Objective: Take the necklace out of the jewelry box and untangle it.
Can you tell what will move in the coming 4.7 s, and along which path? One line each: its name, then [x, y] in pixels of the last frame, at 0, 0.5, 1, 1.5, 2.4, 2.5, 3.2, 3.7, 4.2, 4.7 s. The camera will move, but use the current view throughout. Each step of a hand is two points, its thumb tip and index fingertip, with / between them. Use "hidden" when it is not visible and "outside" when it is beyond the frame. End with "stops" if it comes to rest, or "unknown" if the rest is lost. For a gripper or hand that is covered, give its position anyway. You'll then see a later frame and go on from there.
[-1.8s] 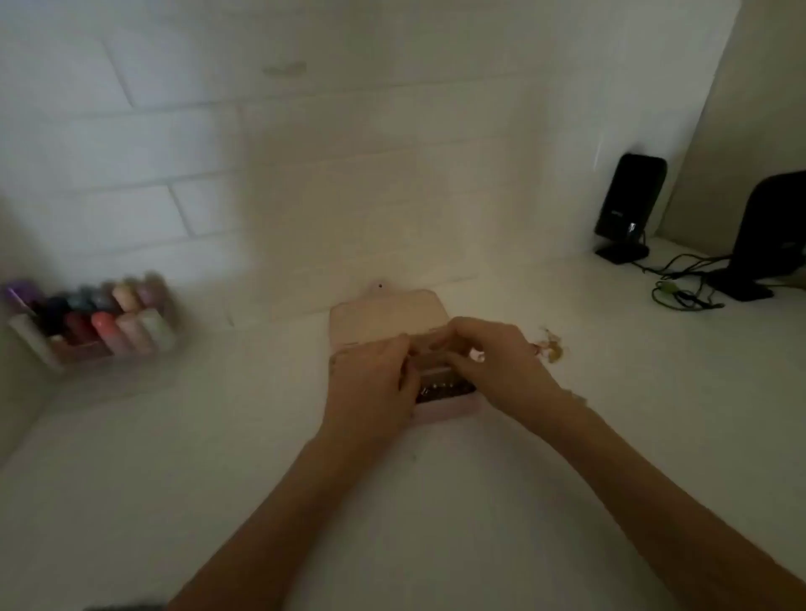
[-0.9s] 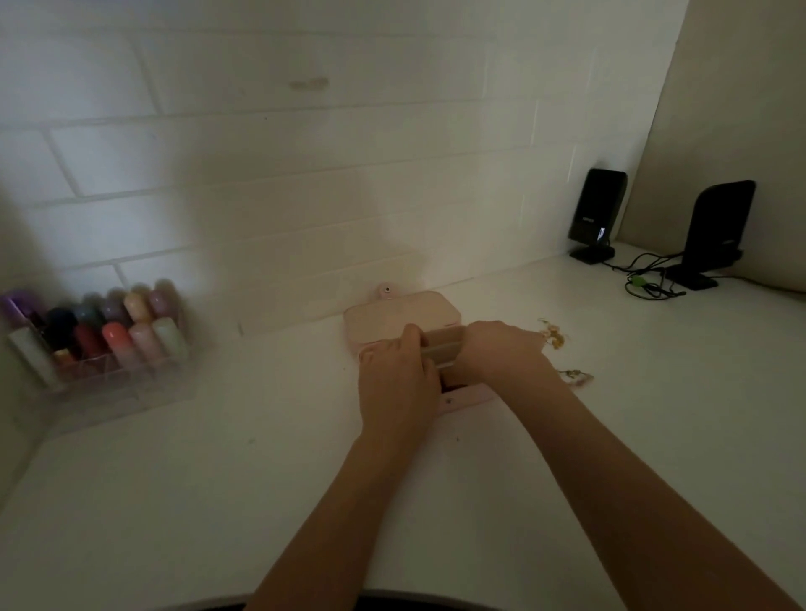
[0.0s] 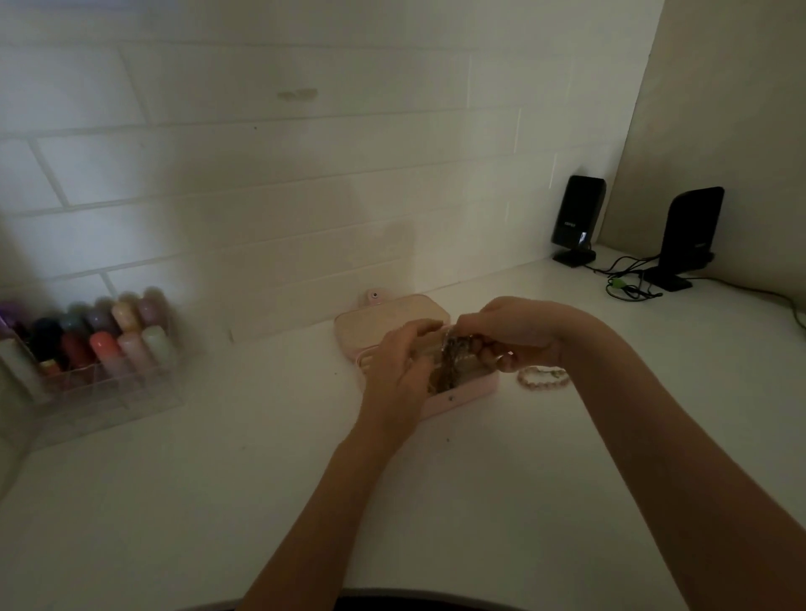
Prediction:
tangled bunch of necklaces: [453, 357] [525, 324] [563, 445] [563, 461] [567, 457] [576, 455] [575, 446] [576, 451] [576, 451] [556, 442]
dark thin chain necklace: hidden hidden hidden hidden [544, 411] [561, 404] [603, 335] [617, 376] [631, 391] [623, 397]
left hand: [429, 356]/[447, 329] [468, 369]/[479, 361] [495, 421]/[505, 414] [499, 426]/[516, 418] [490, 427]/[489, 408] [475, 430]/[485, 427] [574, 374]/[579, 380] [584, 392]/[581, 380] [539, 358]/[559, 374] [557, 430]/[560, 426]
right hand: [448, 335]/[466, 348] [538, 294]/[527, 305] [566, 427]/[559, 417] [517, 433]/[527, 422] [536, 378]/[519, 350] [566, 367]/[548, 344] [625, 288]/[618, 271] [629, 298]/[624, 284] [680, 288]/[677, 280] [631, 304]/[626, 297]

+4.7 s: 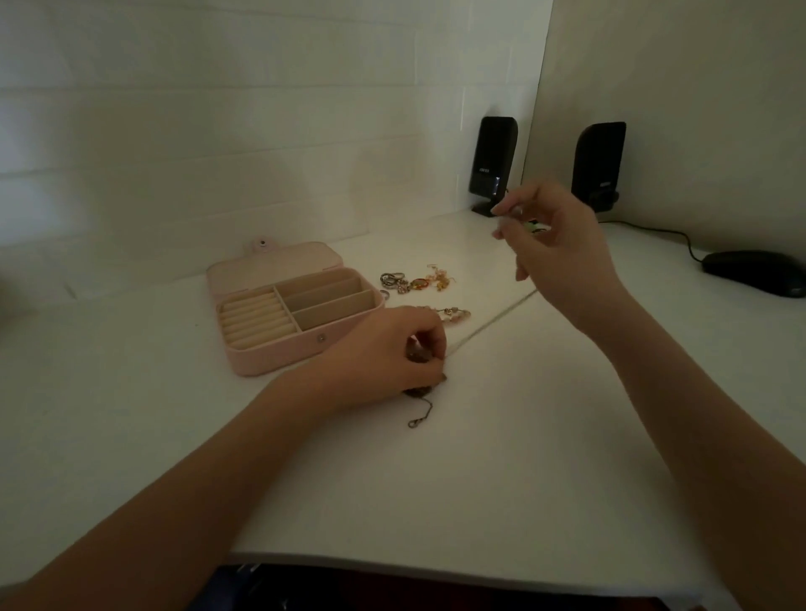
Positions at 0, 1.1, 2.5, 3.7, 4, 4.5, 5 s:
tangled bunch of necklaces: [419, 372] [406, 415] hidden [327, 384] [331, 376] [310, 401] [282, 424]
dark thin chain necklace: [495, 319] [510, 286] [506, 319] [528, 312] stops
left hand: [436, 365]/[437, 360] [459, 316]/[470, 310] [466, 339]/[442, 303] [334, 321]/[323, 337] [340, 319]/[347, 340] [302, 315]/[296, 351] [276, 306]/[287, 333]
right hand: [505, 216]/[499, 208] [567, 246]/[570, 235] [548, 287]/[553, 274] [366, 324]/[355, 321] [347, 345]/[352, 342] [394, 294]/[405, 307] [391, 284]/[421, 311]

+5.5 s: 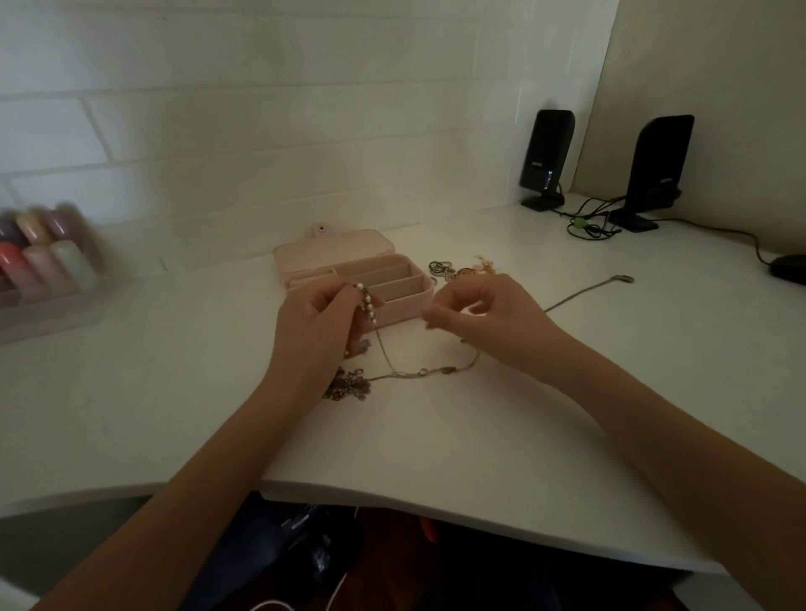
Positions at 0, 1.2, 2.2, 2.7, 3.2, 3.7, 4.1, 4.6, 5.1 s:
tangled bunch of necklaces: [348, 384] [386, 355] [355, 368] [355, 368] [355, 368] [355, 368] [355, 368] [355, 368] [368, 363]
gold necklace with pearl beads: [385, 353] [548, 281] [577, 269] [609, 285] [615, 292] [617, 309] [602, 318] [593, 329] [593, 329]
left hand: [351, 284]/[380, 301] [395, 340]/[389, 330] [488, 287]/[500, 299] [516, 306]/[519, 324] [546, 305]/[554, 295] [551, 323]/[545, 324] [589, 363]/[560, 308] [529, 316]/[515, 274] [362, 343]/[363, 331]
right hand: [416, 307]/[426, 323] [545, 193]/[545, 194] [609, 214]/[607, 214] [646, 234]/[642, 232] [646, 271]/[635, 268] [661, 277]/[648, 269] [604, 278]/[615, 260] [526, 260]/[517, 246] [356, 346]/[370, 343]

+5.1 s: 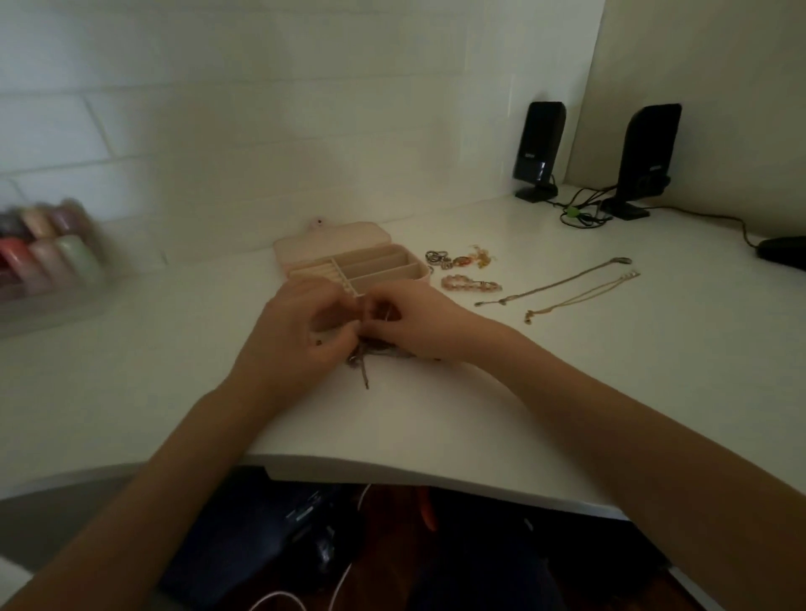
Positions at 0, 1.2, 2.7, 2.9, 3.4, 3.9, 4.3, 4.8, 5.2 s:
silver chain necklace: hidden hidden [364, 320] [358, 340] [340, 321] [434, 305] [425, 301] [443, 286] [439, 280]
left hand: [361, 325]/[362, 315] [336, 286]/[339, 299] [273, 260]/[278, 300] [256, 251]/[267, 299] [331, 266]/[326, 318] [350, 282]/[341, 315] [300, 291]/[325, 281] [255, 296]/[278, 266] [422, 314]/[424, 312]
right hand: [356, 330]/[368, 326] [356, 313]/[364, 305] [420, 231]/[412, 226] [395, 257]/[388, 268] [350, 318]/[352, 313] [420, 236]/[413, 245] [440, 216]/[436, 228] [468, 183]/[466, 197] [464, 169]/[459, 184]

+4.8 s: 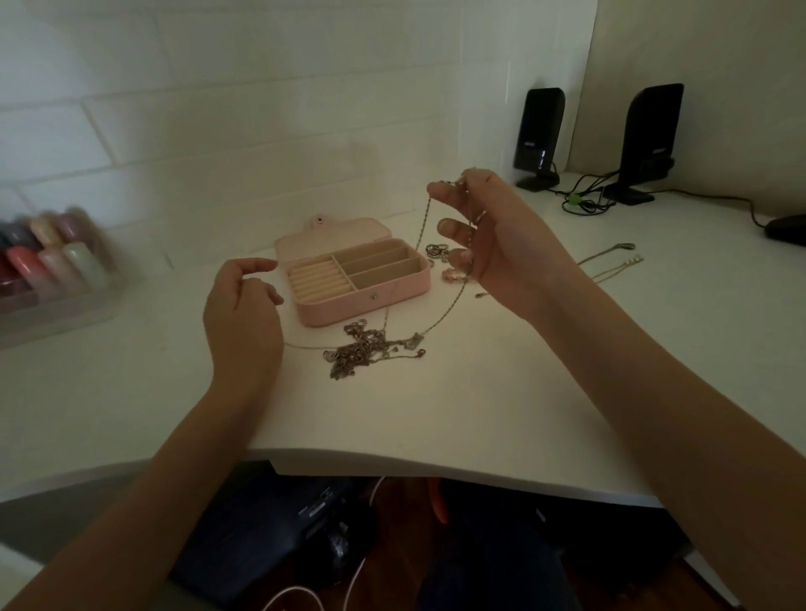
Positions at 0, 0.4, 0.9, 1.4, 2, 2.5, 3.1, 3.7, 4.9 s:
silver chain necklace: [441, 277] [436, 271] [429, 234] [424, 257] [425, 261] [442, 314] [454, 260] [478, 241] [628, 300]
left hand: [256, 295]/[278, 265] [421, 307]/[424, 304] [342, 255]/[360, 283] [339, 282]/[346, 273] [329, 257]/[344, 256] [271, 246]/[292, 248] [424, 324]/[427, 306] [474, 308]/[457, 247] [573, 316]/[569, 319]
right hand: [461, 173]/[460, 187] [455, 159]/[451, 173] [505, 171]/[502, 178] [477, 197]/[477, 211] [468, 210]/[467, 223] [456, 236]/[450, 247] [483, 154]/[475, 170] [497, 155]/[488, 165] [702, 253]/[682, 249]

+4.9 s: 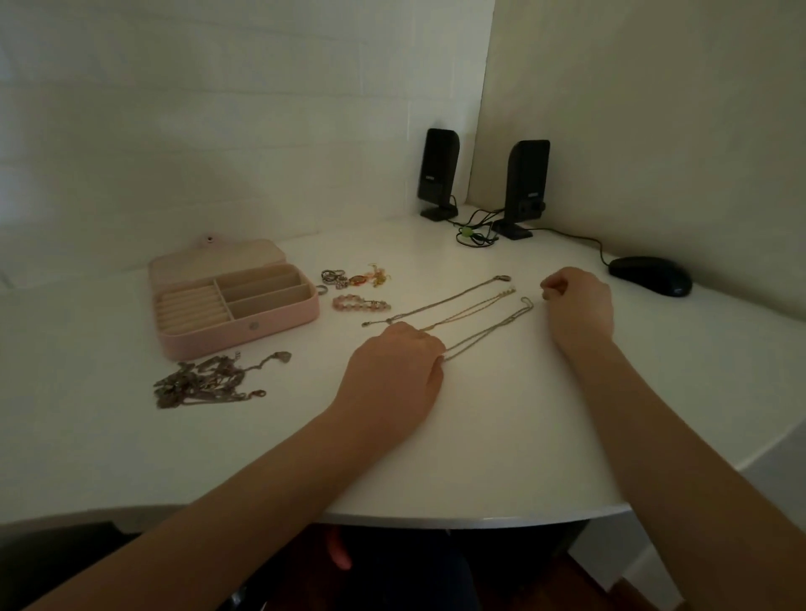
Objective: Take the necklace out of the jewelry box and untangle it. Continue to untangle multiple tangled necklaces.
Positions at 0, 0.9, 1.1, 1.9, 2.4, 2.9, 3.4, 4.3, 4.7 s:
tangled bunch of necklaces: [205, 380] [205, 380] [236, 378] [239, 377] [262, 377] [257, 374] [282, 359] [259, 344] [241, 345]
silver chain necklace: [485, 333] [453, 321] stops
left hand: [442, 347]/[443, 348] [258, 353]/[272, 342] [232, 374]/[242, 361] [229, 348]/[237, 351] [262, 317]/[269, 335] [245, 308]/[246, 328] [289, 356]/[297, 338] [240, 324]/[245, 335] [235, 306]/[228, 306]
right hand: [558, 287]/[544, 282] [321, 339]/[319, 320] [261, 364]/[272, 346] [282, 304]/[283, 313] [369, 250]/[378, 235] [426, 245]/[439, 235] [423, 221]/[443, 214] [479, 260]/[489, 239] [469, 278]/[481, 246]

